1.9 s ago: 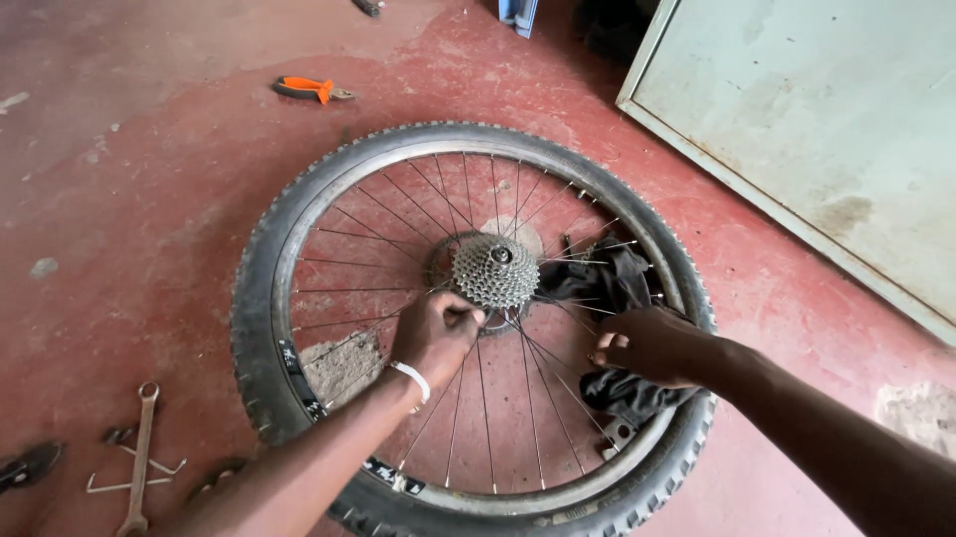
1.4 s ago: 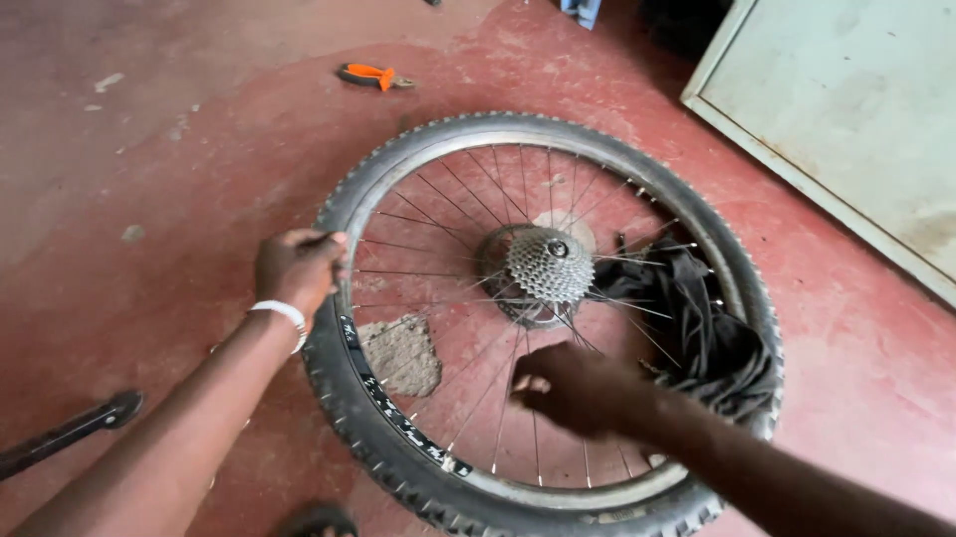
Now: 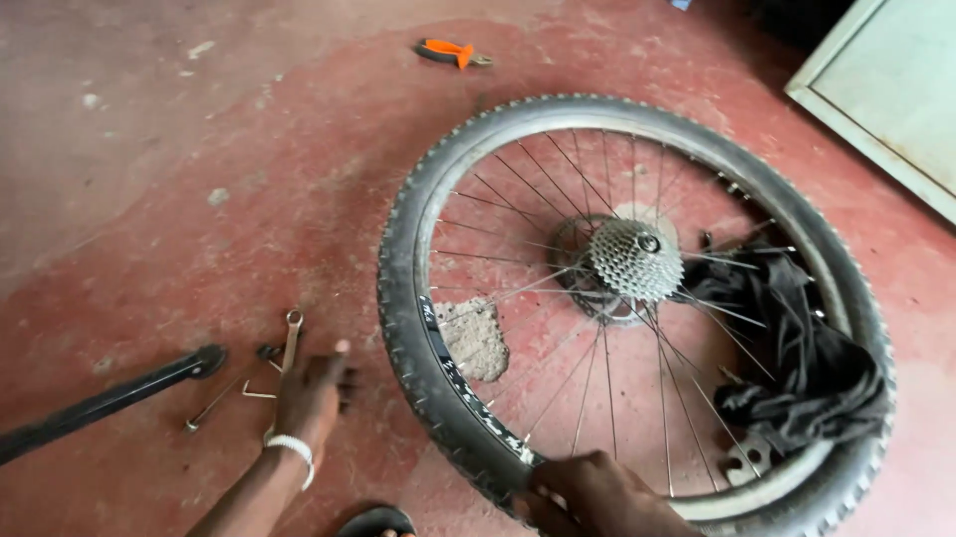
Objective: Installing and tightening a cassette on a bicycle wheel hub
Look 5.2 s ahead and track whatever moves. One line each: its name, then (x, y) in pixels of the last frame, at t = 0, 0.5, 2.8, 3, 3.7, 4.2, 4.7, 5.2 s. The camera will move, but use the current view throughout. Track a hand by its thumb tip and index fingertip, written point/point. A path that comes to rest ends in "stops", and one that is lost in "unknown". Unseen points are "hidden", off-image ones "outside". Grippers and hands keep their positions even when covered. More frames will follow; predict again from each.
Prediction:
bicycle wheel with silver cassette: (620, 316) (618, 317) hidden hidden (627, 335) stops
black cloth rag: (792, 351) (792, 351) (792, 351) (792, 351) (849, 334) (840, 337) (835, 338) (864, 357)
left hand: (348, 349)/(347, 353) (454, 377)/(450, 368) unknown

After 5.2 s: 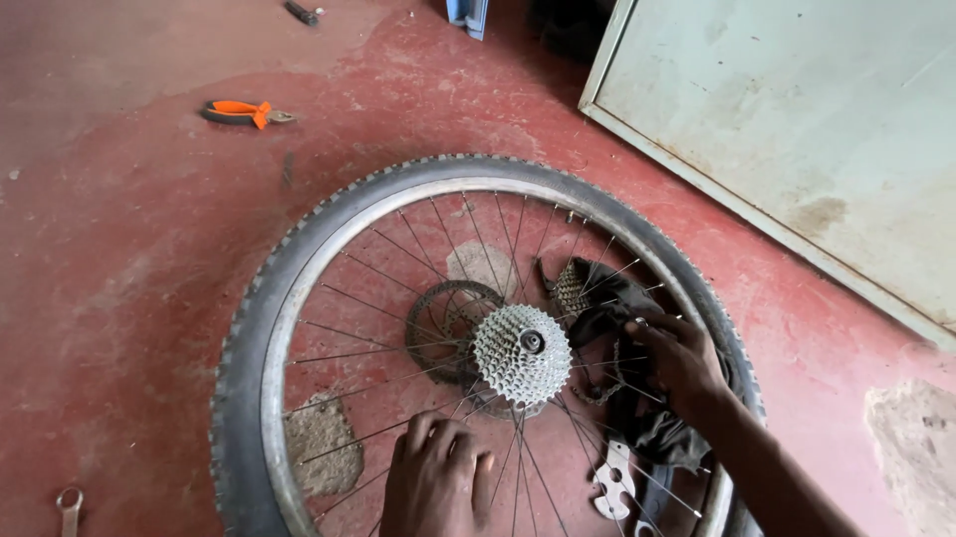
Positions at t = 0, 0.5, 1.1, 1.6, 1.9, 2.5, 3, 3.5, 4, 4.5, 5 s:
silver lockring socket tool: hidden (624, 351) (566, 369) (550, 377) (555, 378) (565, 380) (573, 382) (575, 361) (563, 367) (557, 334) (534, 339)
small cassette lockring: hidden hidden hidden hidden (524, 388) (535, 374) (535, 338) (532, 340) (533, 343) (530, 344) hidden
left hand: (486, 465)/(476, 456) (618, 364)/(602, 323) (576, 389)/(576, 356) (538, 373)/(537, 369) (524, 371)/(521, 370) (521, 367)/(528, 372) (525, 328)/(526, 326) (528, 354)/(522, 328) (528, 353)/(526, 328) (545, 360)/(531, 325) (543, 357)/(524, 332)
right hand: (626, 329)/(626, 319) (639, 343)/(637, 366) (622, 357)/(599, 364) (553, 352)/(534, 377) (539, 370)/(532, 369) (523, 405)/(534, 414) (582, 364)/(570, 361) (579, 351)/(586, 341) (560, 349)/(566, 341) (547, 342)/(551, 313) (541, 338)/(528, 335)

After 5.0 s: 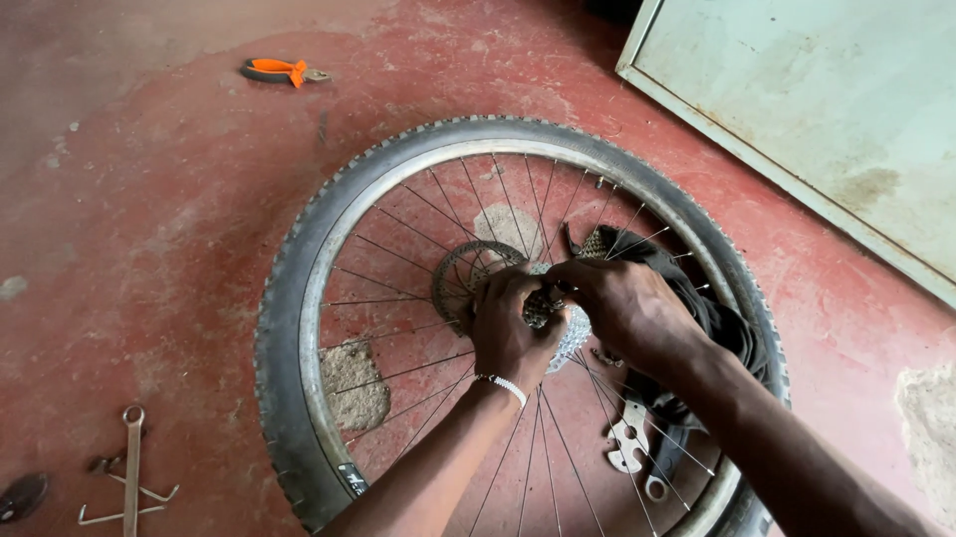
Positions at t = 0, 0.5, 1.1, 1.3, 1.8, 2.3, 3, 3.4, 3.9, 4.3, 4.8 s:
silver lockring socket tool: (556, 292) (562, 294) hidden hidden hidden hidden hidden hidden (598, 325) stops
left hand: (563, 315)/(545, 290) (565, 309)/(551, 288) (559, 315)/(554, 297) (557, 316)/(549, 298) (558, 316)/(549, 295) (555, 317)/(549, 284) (535, 329)/(534, 284) (544, 334)/(535, 273) (603, 397)/(596, 339) (658, 513)/(639, 482) (659, 485)/(628, 450)
right hand: (562, 292)/(550, 289) (566, 292)/(575, 299) (554, 298)/(572, 293) (568, 317)/(560, 296) (576, 309)/(555, 290) (568, 314)/(567, 308) (536, 296)/(557, 311) (533, 304)/(559, 314) (670, 375)/(678, 407) (676, 433)/(686, 445) (638, 462)/(650, 456)

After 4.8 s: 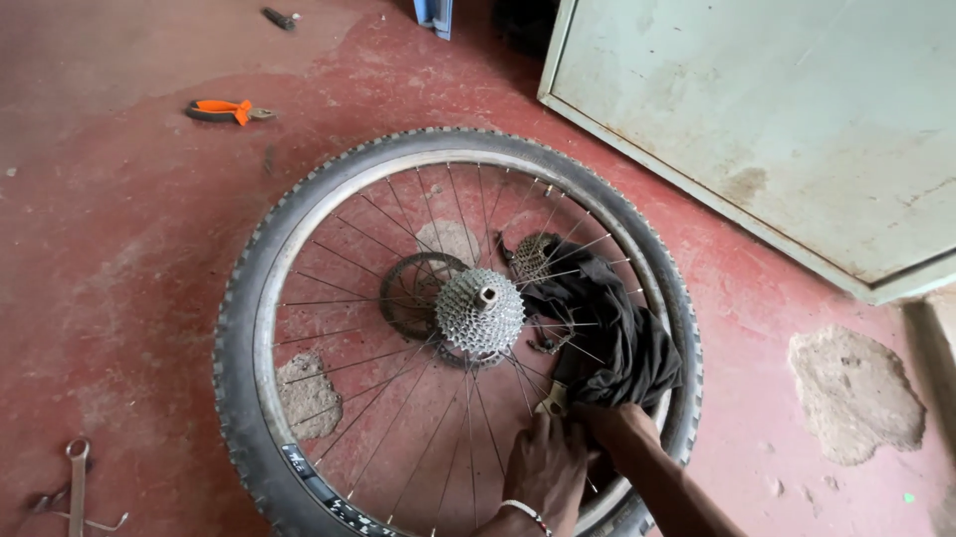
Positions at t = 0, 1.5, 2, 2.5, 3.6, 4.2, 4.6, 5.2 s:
bicycle wheel with silver cassette: (457, 342) (481, 348) (486, 346) (472, 344) (460, 331) stops
adjustable wrench with black grip: (584, 421) (584, 421) (584, 421) hidden (546, 369) (554, 347) (563, 321) (551, 314)
left hand: (598, 458)/(571, 430) (577, 468)/(564, 464) (585, 465)/(570, 457) (561, 477)/(551, 470) (478, 400)/(430, 296) (480, 282)/(444, 277) stops

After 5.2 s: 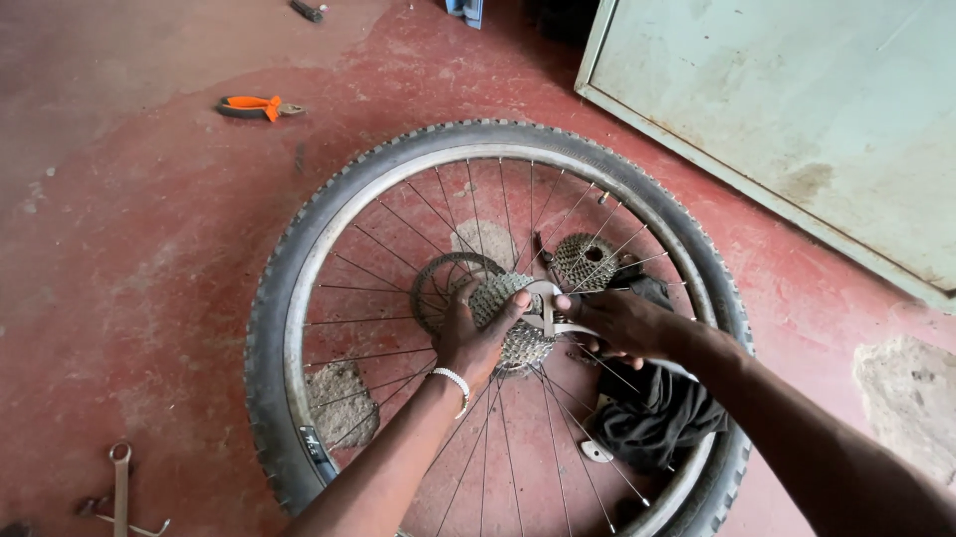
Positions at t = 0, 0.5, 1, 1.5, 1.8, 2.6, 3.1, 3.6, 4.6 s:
adjustable wrench with black grip: (605, 328) (598, 300) (576, 394) (532, 410) (614, 354) (597, 291) (581, 265) (598, 352) (541, 437)
left hand: (527, 288)/(477, 280) (528, 292)/(476, 285) (530, 283)/(472, 276) (525, 295)/(490, 278) (543, 291)/(487, 279) (540, 292)/(487, 282) (533, 296)/(485, 285) (528, 283)/(477, 276) (504, 299)/(470, 278)
right hand: (551, 300)/(582, 342) (552, 300)/(593, 324) (528, 336)/(537, 374) (544, 348)/(522, 404) (576, 304)/(591, 357) (556, 282)/(601, 315) (530, 295)/(552, 285) (525, 317)/(553, 358) (528, 379)/(516, 429)

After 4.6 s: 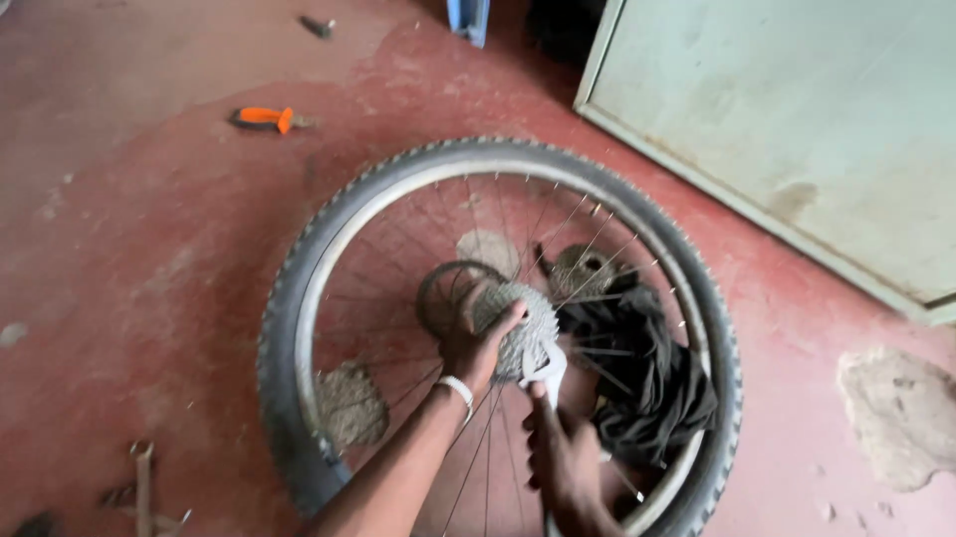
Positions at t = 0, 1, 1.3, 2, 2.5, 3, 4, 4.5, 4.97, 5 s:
adjustable wrench with black grip: (550, 430) (598, 332) (588, 352) (593, 361) (594, 355) (566, 388) (571, 381) (562, 467) (543, 467) (542, 468)
silver lockring socket tool: (523, 315) (523, 315) (523, 315) hidden hidden hidden (519, 315) (489, 311) (522, 440) (525, 441)
left hand: (515, 303)/(481, 282) (522, 302)/(485, 287) (525, 298)/(492, 282) (553, 290)/(543, 290) (555, 287)/(530, 281) (532, 295)/(531, 272) (510, 331)/(524, 297) (507, 317)/(497, 312) (536, 445)/(525, 437) (539, 448)/(526, 440)
right hand: (537, 377)/(525, 424) (558, 326)/(559, 342) (546, 352)/(575, 363) (570, 372)/(578, 378) (570, 363)/(602, 399) (540, 368)/(565, 431) (557, 373)/(559, 432) (551, 458)/(563, 511) (531, 513)/(553, 476) (529, 515)/(549, 468)

